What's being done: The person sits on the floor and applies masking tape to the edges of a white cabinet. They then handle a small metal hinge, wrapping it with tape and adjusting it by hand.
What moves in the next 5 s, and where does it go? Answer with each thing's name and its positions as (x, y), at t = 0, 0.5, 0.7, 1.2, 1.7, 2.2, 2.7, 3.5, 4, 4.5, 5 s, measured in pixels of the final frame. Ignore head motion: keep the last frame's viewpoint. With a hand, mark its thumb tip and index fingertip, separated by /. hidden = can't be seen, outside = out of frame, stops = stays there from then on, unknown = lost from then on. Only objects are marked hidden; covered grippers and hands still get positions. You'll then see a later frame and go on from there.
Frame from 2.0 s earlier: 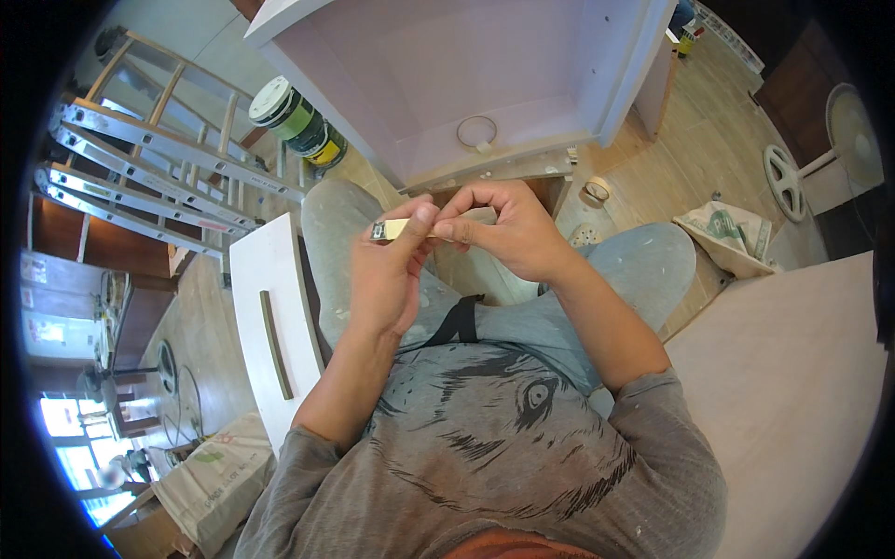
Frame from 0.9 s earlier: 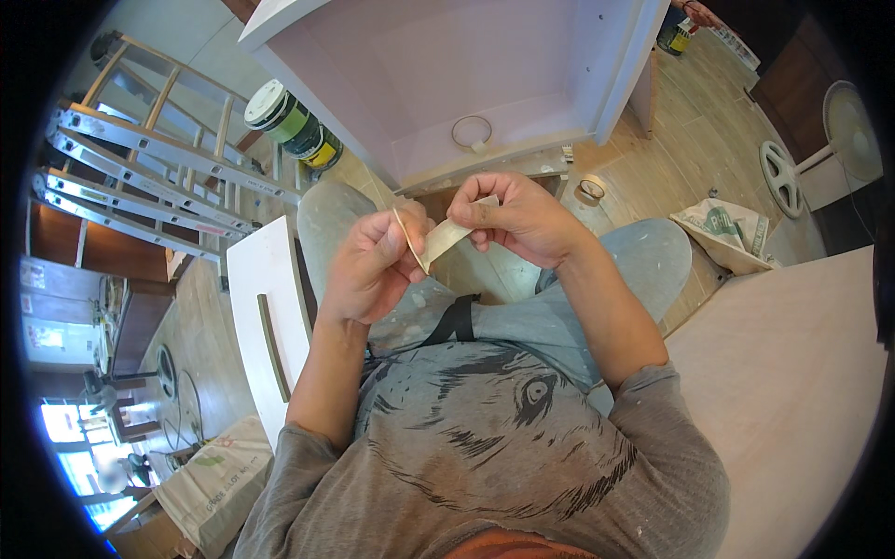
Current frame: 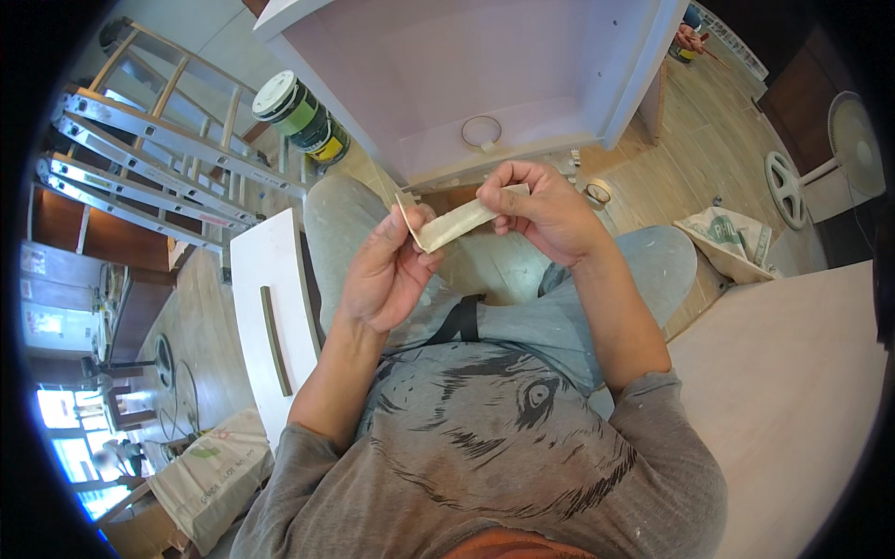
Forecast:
small flat metal piece wrapped in masking tape: (408, 224) (405, 206) (397, 201) (381, 196) (441, 215) (426, 207) (421, 195) (288, 147) (394, 177) (412, 182) (340, 204)
long strip of masking tape: (466, 218) (468, 205) (467, 202) (420, 226) (458, 255) (457, 254) (473, 244) (506, 214) (422, 236) (392, 247) (362, 259)
left hand: (384, 205)/(413, 220) (387, 202)/(418, 200) (376, 200)/(410, 202) (367, 195)/(397, 203) (428, 207)/(448, 211) (425, 208)/(430, 212) (418, 197)/(421, 210) (279, 156)/(292, 157) (389, 176)/(413, 170) (404, 186)/(422, 180) (323, 213)/(357, 196)
right hand: (488, 190)/(488, 191) (496, 183)/(494, 186) (499, 180)/(498, 182) (624, 117)/(547, 124) (448, 244)/(458, 239) (451, 233)/(466, 236) (461, 211)/(470, 224) (521, 177)/(508, 183) (455, 207)/(439, 194) (446, 248)/(430, 240) (390, 290)/(369, 273)

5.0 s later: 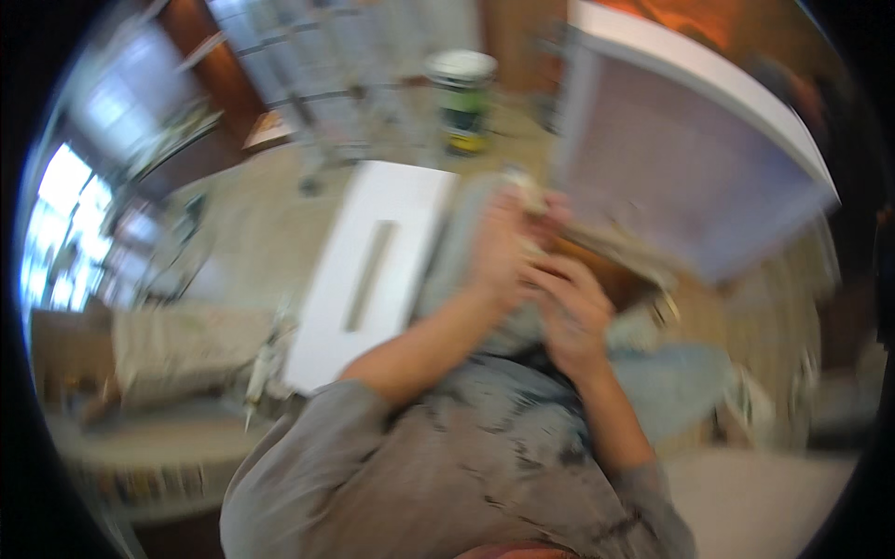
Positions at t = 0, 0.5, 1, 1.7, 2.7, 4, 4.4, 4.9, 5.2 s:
small flat metal piece wrapped in masking tape: (526, 193) (506, 179) (507, 157) (529, 173) (532, 201) (591, 275) stops
long strip of masking tape: (531, 250) (526, 264) (691, 287) hidden hidden hidden hidden hidden hidden
left hand: (508, 190)/(542, 196) (497, 177)/(519, 177) (498, 154)/(521, 159) (519, 170)/(536, 174) (520, 200)/(534, 200) (584, 280)/(583, 268) (586, 280)/(588, 264) stops
right hand: (536, 290)/(534, 266) (518, 305)/(526, 296) (706, 288)/(672, 294) (827, 425)/(829, 406) (799, 422)/(808, 415) (602, 290)/(598, 279) (605, 287)/(603, 274) stops

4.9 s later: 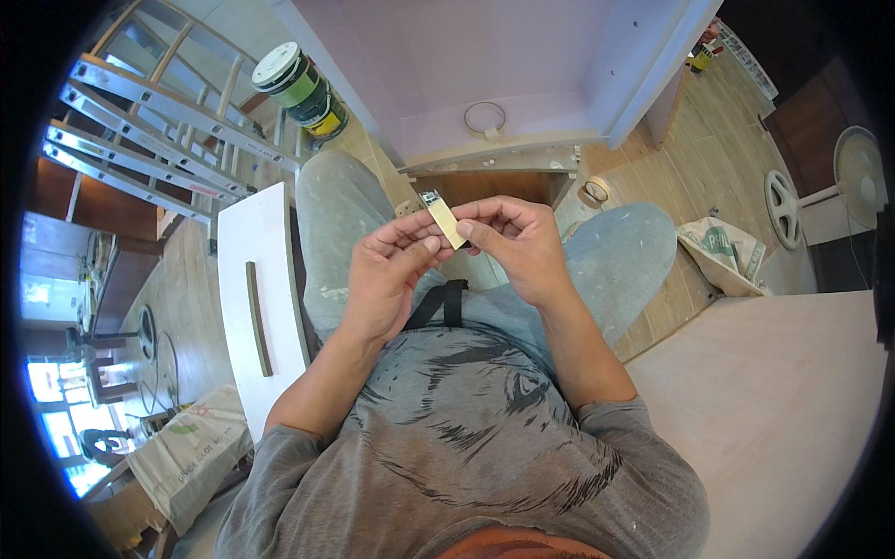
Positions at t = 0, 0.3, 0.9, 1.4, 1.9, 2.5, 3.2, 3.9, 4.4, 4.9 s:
small flat metal piece wrapped in masking tape: (445, 219) (445, 219) (443, 226) (441, 227) (442, 230) (429, 234) (452, 223) (448, 239) (455, 250) (454, 250)
left hand: (433, 241)/(439, 213) (437, 243)/(441, 214) (432, 238)/(435, 223) (431, 237)/(430, 228) (428, 235)/(425, 227) (420, 232)/(421, 233) (440, 233)/(450, 214) (447, 247)/(449, 248) (454, 258)/(454, 256) (455, 260)/(451, 256)
right hand: (464, 224)/(455, 213) (467, 225)/(457, 214) (462, 233)/(456, 221) (453, 241)/(452, 232) (453, 244)/(452, 237) (445, 253)/(449, 242) (471, 225)/(458, 217) (462, 238)/(459, 228) (467, 237)/(463, 242) (465, 244)/(465, 243)

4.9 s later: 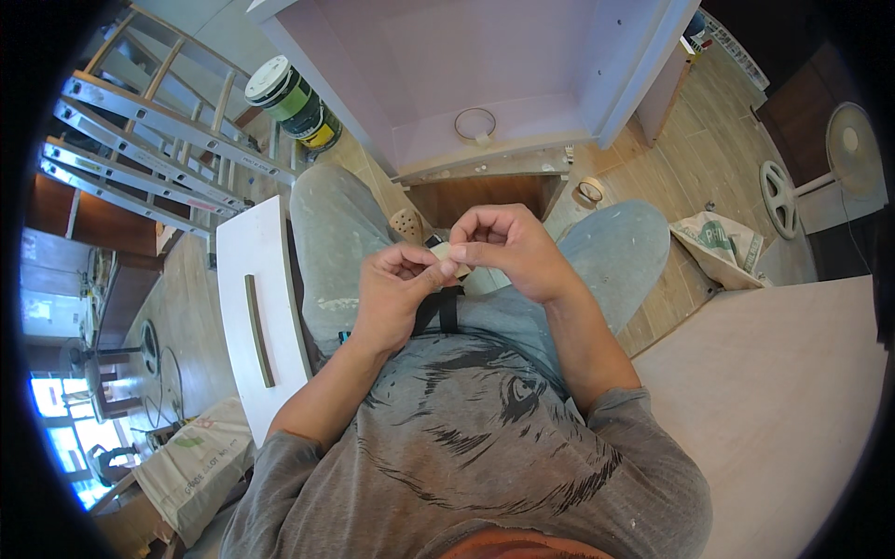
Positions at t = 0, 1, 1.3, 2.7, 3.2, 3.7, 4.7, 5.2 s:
small flat metal piece wrapped in masking tape: (446, 257) (454, 266) (446, 271) (442, 243) (447, 240) (442, 239) (447, 244) (441, 240)
left hand: (448, 267)/(444, 263) (447, 271)/(454, 267) (440, 269)/(451, 269) (432, 255)/(439, 247) (437, 260)/(443, 245) (435, 252)/(441, 248) (437, 251)/(447, 252) (433, 245)/(443, 247)

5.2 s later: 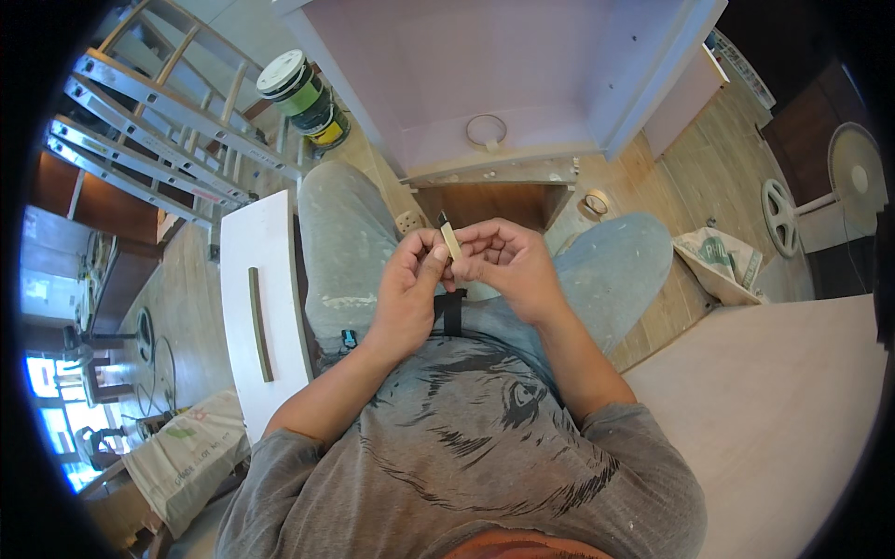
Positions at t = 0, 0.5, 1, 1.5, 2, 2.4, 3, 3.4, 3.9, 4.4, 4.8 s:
small flat metal piece wrapped in masking tape: (452, 243) (466, 255) (468, 251) (464, 236) (467, 237) (455, 229) (471, 225) (462, 219) (466, 213) (480, 228) (476, 230)
left hand: (444, 247)/(453, 250) (451, 252)/(459, 258) (459, 258)/(464, 258) (448, 240)/(452, 242) (436, 234)/(436, 234) (436, 233)/(431, 235) (428, 230)/(435, 232) (426, 229)/(431, 231) (418, 227)/(426, 230) (417, 229)/(420, 227) (427, 225)/(425, 201)
right hand: (463, 256)/(460, 241) (477, 260)/(469, 257) (483, 256)/(479, 256) (466, 252)/(462, 240) (478, 247)/(467, 234) (465, 241)/(465, 229) (488, 223)/(476, 226) (473, 231)/(471, 212) (483, 222)/(479, 213) (477, 238)/(480, 232) (475, 238)/(481, 232)

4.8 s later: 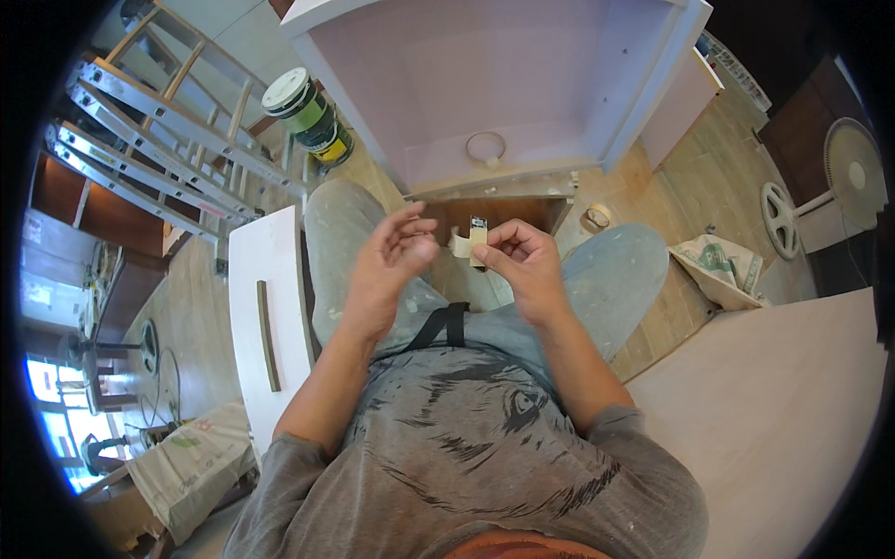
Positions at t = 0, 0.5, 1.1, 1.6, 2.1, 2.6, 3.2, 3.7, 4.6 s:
short strip of masking tape: (460, 245) (463, 260) (453, 254) (458, 262) (465, 260) (462, 250) (443, 252) (445, 256) (448, 258)
left hand: (431, 238)/(429, 216) (460, 254)/(462, 255) (454, 251)/(454, 249) (458, 251)/(463, 252) (452, 250)/(459, 246) (426, 259)/(437, 224) (461, 249)/(462, 248) (450, 249)/(452, 248) (465, 257)/(469, 255)
right hand: (477, 251)/(482, 245) (483, 258)/(480, 251) (473, 254)/(471, 245) (471, 254)/(471, 244) (493, 251)/(482, 250) (501, 241)/(485, 234) (470, 258)/(470, 235) (477, 256)/(478, 231) (488, 258)/(495, 238)

